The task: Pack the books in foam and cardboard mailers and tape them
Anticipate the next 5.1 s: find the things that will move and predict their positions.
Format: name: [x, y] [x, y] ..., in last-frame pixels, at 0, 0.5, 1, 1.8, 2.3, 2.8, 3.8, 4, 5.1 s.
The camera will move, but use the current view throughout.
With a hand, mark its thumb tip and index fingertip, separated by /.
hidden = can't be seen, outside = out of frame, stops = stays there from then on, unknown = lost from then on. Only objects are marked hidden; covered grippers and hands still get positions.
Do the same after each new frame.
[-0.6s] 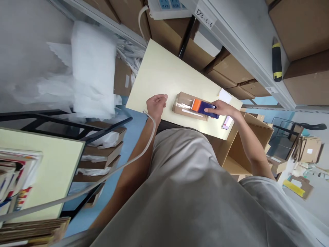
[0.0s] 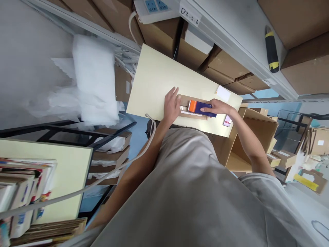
orange and blue tape dispenser: [202, 108] [225, 116] [226, 118] [227, 119] [222, 117] [224, 116] [216, 116] stops
small cardboard mailer box: [189, 108] [199, 110] [201, 109] [199, 110] [199, 110] [199, 111] [196, 110] [195, 108] [194, 101]
left hand: [180, 96]/[178, 91] [185, 96]/[186, 98] [185, 97]/[185, 97] [208, 121]/[205, 105] [207, 121]/[205, 105] [207, 121]/[205, 105] [181, 107]/[175, 99] [186, 107]/[177, 101] [171, 104]/[173, 102]
right hand: [198, 112]/[206, 113] [220, 121]/[227, 123] [222, 120]/[228, 123] [223, 121]/[228, 123] [215, 120]/[222, 122] [214, 117]/[216, 116] [203, 115]/[208, 110] [203, 110]/[209, 108] [204, 113]/[203, 115]

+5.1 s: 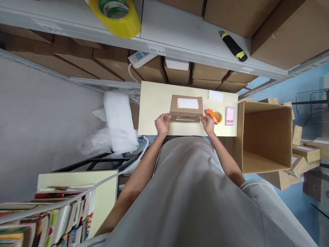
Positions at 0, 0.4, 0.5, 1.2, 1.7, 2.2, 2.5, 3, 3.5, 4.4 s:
orange and blue tape dispenser: [213, 116] [213, 116] [213, 115] [207, 128] [203, 154] [205, 140] [207, 128] [205, 127] [213, 121] [208, 120]
left hand: [169, 117]/[171, 115] [166, 124]/[162, 117] [169, 126]/[161, 120] [196, 133]/[194, 130] [200, 157]/[198, 154] [199, 138]/[198, 133] [202, 126]/[200, 126] [198, 126]/[197, 127] [183, 127]/[182, 128] [176, 117]/[174, 117]
right hand: [200, 116]/[200, 119] [201, 123]/[202, 121] [210, 121]/[213, 118] [206, 131]/[203, 128] [200, 157]/[196, 150] [204, 146]/[204, 143] [207, 137]/[209, 136] [208, 135]/[211, 133] [214, 128]/[216, 126] [210, 125]/[210, 123]

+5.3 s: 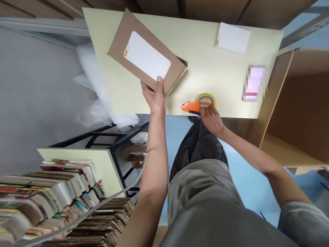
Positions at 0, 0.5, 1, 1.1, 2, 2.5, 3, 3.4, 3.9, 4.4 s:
orange and blue tape dispenser: [199, 106] [217, 61] [191, 78] [180, 89] [211, 67] [186, 90] [212, 59] [208, 55] [222, 69] [223, 70]
small cardboard mailer box: [148, 55] [156, 57] [156, 59] [156, 61] [156, 64] [148, 51] [149, 55] [149, 53] [150, 55] [152, 57]
left hand: [161, 76]/[151, 71] [164, 76]/[155, 68] [157, 73]/[136, 53] [161, 60]/[141, 46] [178, 59]/[155, 35] [185, 66]/[171, 47] [181, 73]/[169, 50] [183, 73]/[172, 52] [185, 81]/[176, 59] [189, 81]/[177, 62]
right hand: [203, 114]/[202, 114] [222, 63]/[220, 79] [198, 82]/[195, 87] [187, 93]/[181, 94] [216, 74]/[209, 75] [190, 97]/[185, 95] [209, 69]/[215, 62] [195, 54]/[202, 58] [216, 77]/[217, 70] [188, 89]/[183, 76]

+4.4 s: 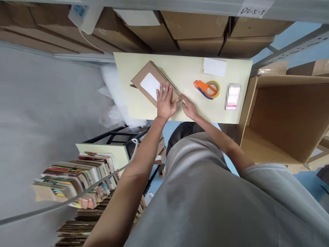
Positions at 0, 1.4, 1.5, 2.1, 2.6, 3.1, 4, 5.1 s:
orange and blue tape dispenser: [207, 89] [207, 89] [207, 89] [207, 89] [207, 89] [207, 89] [206, 89] outside
small cardboard mailer box: [155, 85] [155, 95] [152, 100] [160, 104] [162, 101] [161, 100] [150, 103] [157, 103]
left hand: [181, 99]/[173, 85] [139, 91]/[141, 84] [140, 91]/[140, 87] [143, 88]/[144, 93] [148, 90]/[144, 91] [155, 92]/[145, 84] [171, 91]/[175, 85] [141, 91]/[137, 83]

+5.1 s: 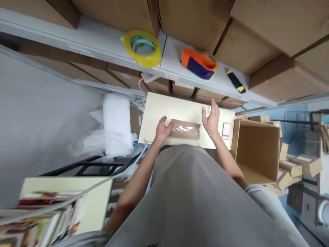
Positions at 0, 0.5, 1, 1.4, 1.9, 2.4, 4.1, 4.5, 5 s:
small cardboard mailer box: [185, 130] [185, 130] [192, 125] stops
white shipping label: [215, 112] [215, 112] [215, 112] [215, 112] [215, 112] [213, 112] hidden [226, 124] [213, 129]
left hand: [172, 121]/[169, 116] [175, 128]/[172, 131] [176, 134]/[179, 130] [171, 131]/[174, 125] [209, 113]/[208, 110] unknown
right hand: [202, 107]/[207, 99] [196, 129]/[196, 132] [203, 137]/[201, 135] [207, 135]/[207, 132] [218, 117]/[218, 117] [216, 116]/[215, 115] unknown

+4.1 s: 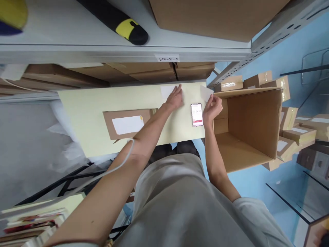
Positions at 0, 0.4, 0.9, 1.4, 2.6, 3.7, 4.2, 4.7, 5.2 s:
white shipping label: hidden [166, 118] [99, 153] [30, 173] outside outside outside outside [69, 160]
label backing paper: hidden hidden hidden hidden hidden [72, 142] outside hidden hidden
left hand: [187, 98]/[186, 89] [163, 123]/[168, 120] [101, 156]/[118, 148] [49, 159]/[79, 154] [70, 182]/[80, 175] [57, 145]/[52, 148] outside [30, 150]/[55, 141] [67, 159]/[85, 152]

